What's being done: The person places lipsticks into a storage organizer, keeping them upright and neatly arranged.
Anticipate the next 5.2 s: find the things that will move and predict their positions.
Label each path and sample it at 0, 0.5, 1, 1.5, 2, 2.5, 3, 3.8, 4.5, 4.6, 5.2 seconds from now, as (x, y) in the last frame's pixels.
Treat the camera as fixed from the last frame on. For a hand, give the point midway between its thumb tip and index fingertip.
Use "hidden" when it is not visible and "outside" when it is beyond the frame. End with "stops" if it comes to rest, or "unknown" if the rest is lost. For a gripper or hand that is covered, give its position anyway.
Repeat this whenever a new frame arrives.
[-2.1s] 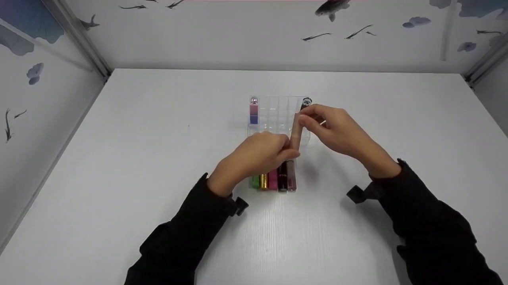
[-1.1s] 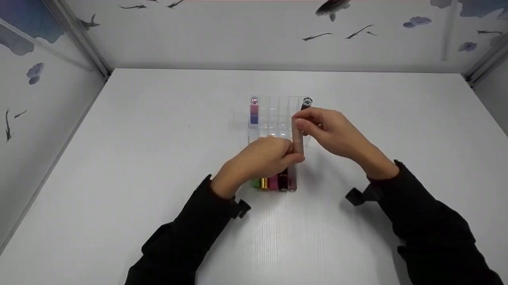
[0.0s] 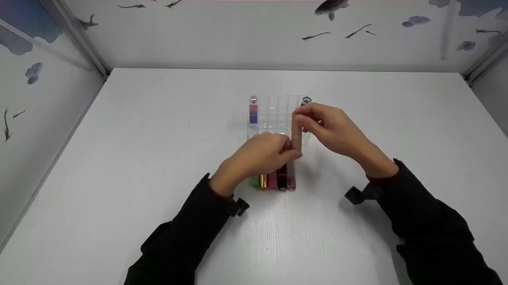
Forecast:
tan lipstick tube: (297, 134) (299, 126) (299, 106) (298, 99) (298, 100) (296, 106) stops
left hand: (297, 158) (297, 147) (269, 125) (260, 120) (259, 123) stops
right hand: (299, 120) (303, 111) (306, 96) (303, 95) (304, 95) (302, 100) (301, 103) (312, 117) (311, 127) (310, 127) (311, 135)

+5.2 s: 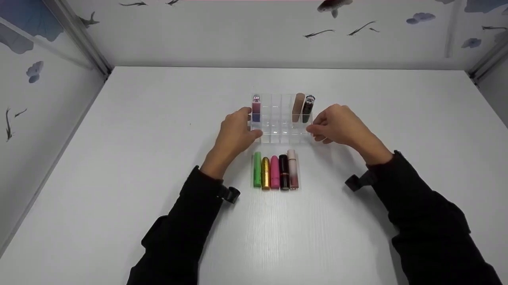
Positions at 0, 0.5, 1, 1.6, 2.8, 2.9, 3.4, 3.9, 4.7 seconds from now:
green lip balm tube: (257, 169) (257, 169) (257, 169) (257, 169) (257, 171) (257, 171) (258, 172) (263, 164) (262, 158)
left hand: (261, 123) (261, 123) (258, 133) (261, 157) (261, 160) (260, 161) (258, 161) (267, 152) (263, 147)

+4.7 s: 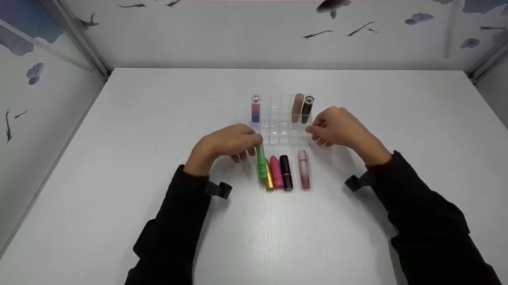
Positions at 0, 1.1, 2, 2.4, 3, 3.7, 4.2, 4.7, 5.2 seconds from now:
green lip balm tube: (261, 159) (281, 111) (283, 113) (280, 112) (279, 113) (278, 120) (277, 123) stops
left hand: (263, 148) (273, 107) (276, 108) (276, 110) (276, 107) (281, 109) (284, 111) stops
right hand: (313, 136) (309, 108) (295, 124) (295, 127) (293, 131) (286, 142) (284, 146) (284, 153) (294, 138)

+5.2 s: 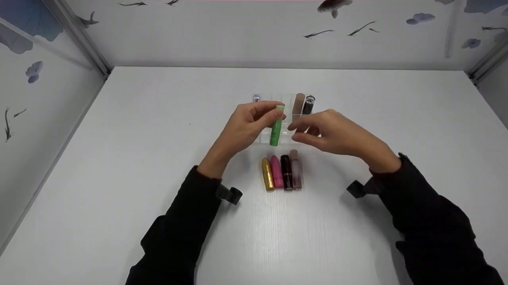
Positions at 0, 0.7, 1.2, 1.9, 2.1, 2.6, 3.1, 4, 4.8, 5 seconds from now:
green lip balm tube: (277, 126) (275, 123) (274, 122) (273, 111) (273, 105) (268, 101) (267, 102) (266, 108) stops
left hand: (286, 113) (284, 110) (282, 109) (279, 101) (279, 97) (276, 94) (274, 95) (270, 102) (271, 98) (269, 96)
right hand: (295, 138) (313, 137) stops

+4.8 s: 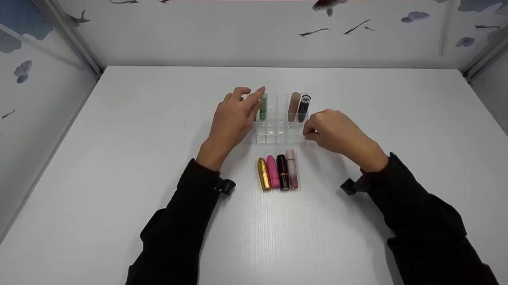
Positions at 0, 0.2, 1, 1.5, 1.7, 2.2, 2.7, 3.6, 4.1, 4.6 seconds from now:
left hand: (267, 98) (265, 95) (261, 132) (256, 136) stops
right hand: (309, 139) (309, 139) (310, 138) (310, 139) (310, 138) (309, 138) (311, 139) (311, 139) (300, 152) (298, 161)

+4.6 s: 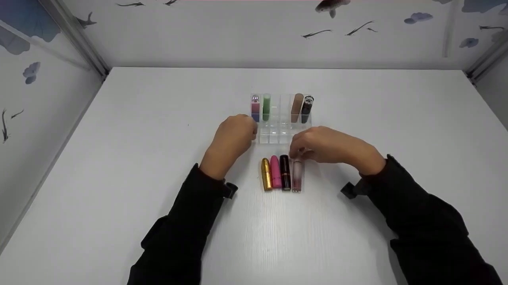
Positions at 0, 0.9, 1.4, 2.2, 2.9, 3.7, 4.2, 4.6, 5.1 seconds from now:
pale pink gradient lip gloss: (298, 172) (301, 176) (302, 175) (297, 163) (293, 142) (289, 121) (288, 115) stops
left hand: (258, 136) (258, 136) (258, 136) (257, 136) (272, 138) (276, 128) (277, 126) (274, 123) (275, 130)
right hand: (301, 161) (306, 167) (307, 165) (306, 154) (308, 139) (305, 123) (307, 115) (304, 114) (303, 113)

